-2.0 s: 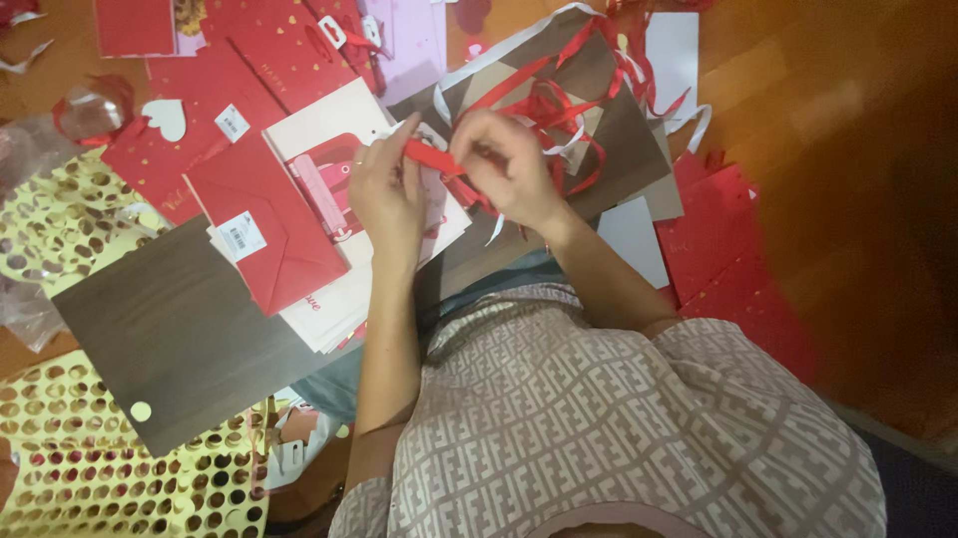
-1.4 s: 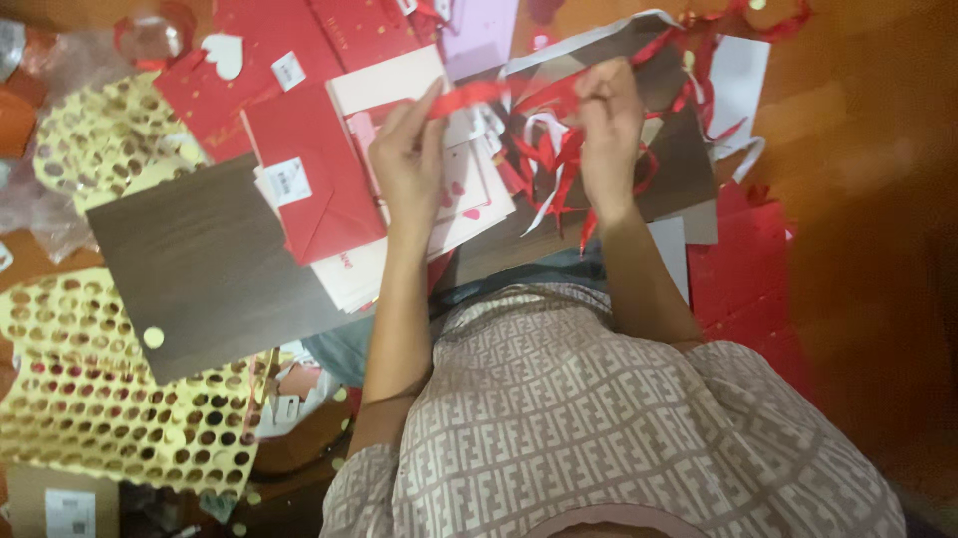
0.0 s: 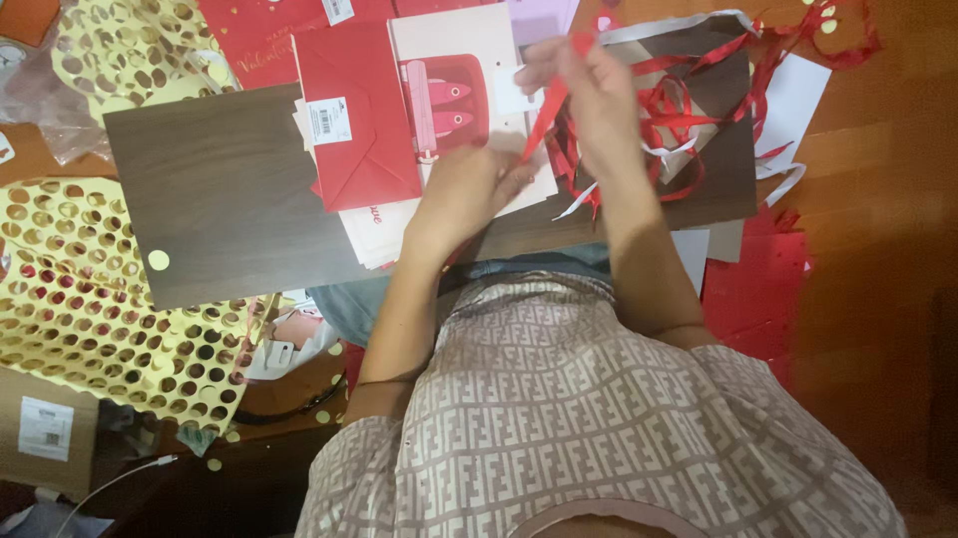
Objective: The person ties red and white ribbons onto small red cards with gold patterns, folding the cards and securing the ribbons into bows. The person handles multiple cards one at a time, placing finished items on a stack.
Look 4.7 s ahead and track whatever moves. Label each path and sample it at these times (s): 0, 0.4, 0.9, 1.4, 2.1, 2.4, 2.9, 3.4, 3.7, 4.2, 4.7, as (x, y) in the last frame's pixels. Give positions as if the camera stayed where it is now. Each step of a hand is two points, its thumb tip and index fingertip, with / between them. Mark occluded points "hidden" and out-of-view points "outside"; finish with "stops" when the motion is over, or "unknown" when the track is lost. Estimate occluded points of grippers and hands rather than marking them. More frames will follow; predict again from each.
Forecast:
red ribbon: (545, 117) (595, 138) (633, 141) (559, 169) (546, 193) (544, 195) (543, 194) (550, 194) (441, 80) (405, 90) (442, 96)
left hand: (533, 166)/(521, 173) (560, 248)/(540, 246) (552, 261)/(536, 249) (540, 132)/(493, 96) (482, 111)/(484, 113) (482, 112)/(486, 102) (491, 114)/(492, 99) (470, 94)/(470, 98) (358, 56)/(354, 52) (350, 32)/(369, 27) (334, 48)/(347, 37)
right hand: (563, 47)/(532, 51) (640, 7)/(602, 27) outside (561, 61)/(548, 50) (505, 109)/(507, 101) (504, 117)/(506, 109) (512, 114)/(514, 105) (508, 90)/(517, 57) (514, 92)/(521, 65) (513, 94)/(509, 62) (501, 111)/(495, 105)

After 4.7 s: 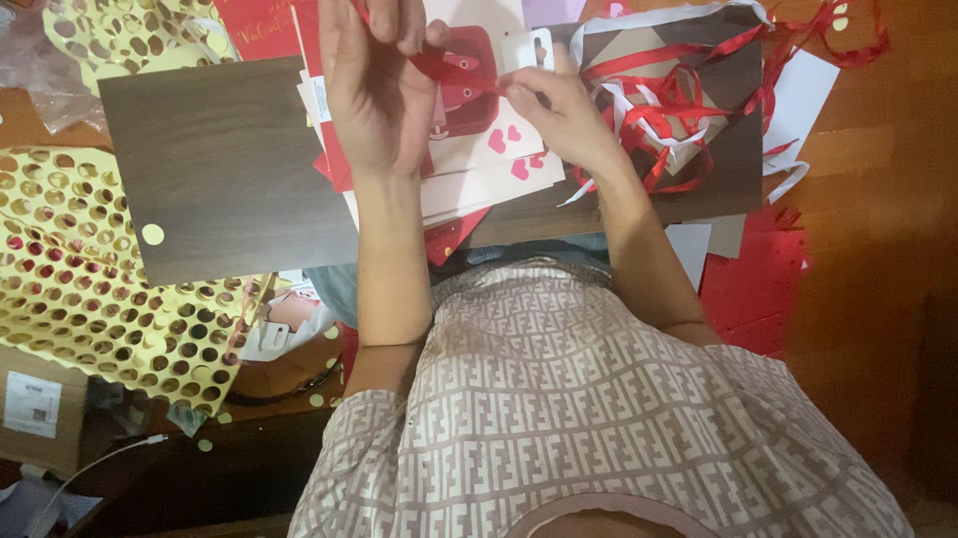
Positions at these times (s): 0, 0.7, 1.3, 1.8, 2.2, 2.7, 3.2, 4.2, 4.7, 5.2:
red ribbon: (454, 73) (474, 139) (489, 146) (492, 147) (493, 144) (493, 140) (492, 139) (492, 130) (580, 28) (568, 54)
cream and red gift bag with pink picture and white hang tag: (442, 93) (446, 85) (402, 90) (408, 91) (409, 91) (410, 90) (410, 89) (412, 90) (413, 90) (420, 85)
left hand: (346, 13)/(361, 1) (450, 8)/(458, 7) (494, 37)/(488, 37) (493, 48)/(489, 49) (499, 47)/(480, 50) (502, 46)/(488, 46) (501, 45)/(490, 48) (500, 50)/(495, 51) (515, 72)/(505, 56) (541, 114)/(520, 44)
right hand: (511, 94)/(505, 88) (515, 87)/(522, 59) (518, 93)/(529, 41) (517, 95)/(522, 44) (519, 84)/(520, 40) (524, 66)/(518, 39) (513, 70)/(508, 45) (571, 38)/(571, 36) outside (665, 7)/(647, 8)

